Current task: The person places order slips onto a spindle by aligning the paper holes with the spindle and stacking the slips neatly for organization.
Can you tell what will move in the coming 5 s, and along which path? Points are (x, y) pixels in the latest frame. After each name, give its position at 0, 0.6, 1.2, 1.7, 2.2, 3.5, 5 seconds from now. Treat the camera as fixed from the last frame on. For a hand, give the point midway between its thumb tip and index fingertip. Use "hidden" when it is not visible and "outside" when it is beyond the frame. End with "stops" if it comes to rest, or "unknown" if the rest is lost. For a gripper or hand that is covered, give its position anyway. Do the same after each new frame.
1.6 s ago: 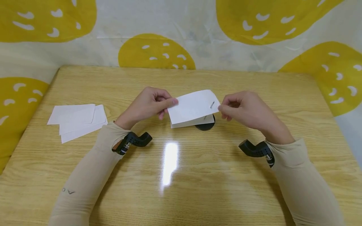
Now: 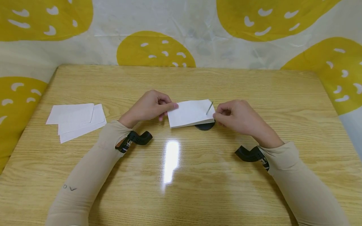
left hand: (178, 110) (178, 111) (179, 111) (179, 112) (179, 113) (163, 110) (128, 104)
right hand: (222, 119) (220, 121) (218, 122) (218, 123) (219, 123) (213, 112) (208, 117)

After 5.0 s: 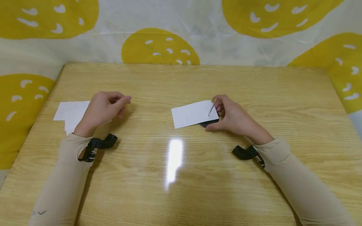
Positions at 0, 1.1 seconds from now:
left hand: (133, 101) (107, 95)

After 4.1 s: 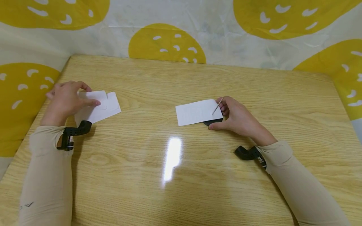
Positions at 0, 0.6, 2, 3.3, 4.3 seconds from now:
white paper order slip: (87, 97) (89, 95) (97, 94) (102, 92) (111, 89)
left hand: (96, 97) (94, 95) (96, 81) (94, 80) (104, 78)

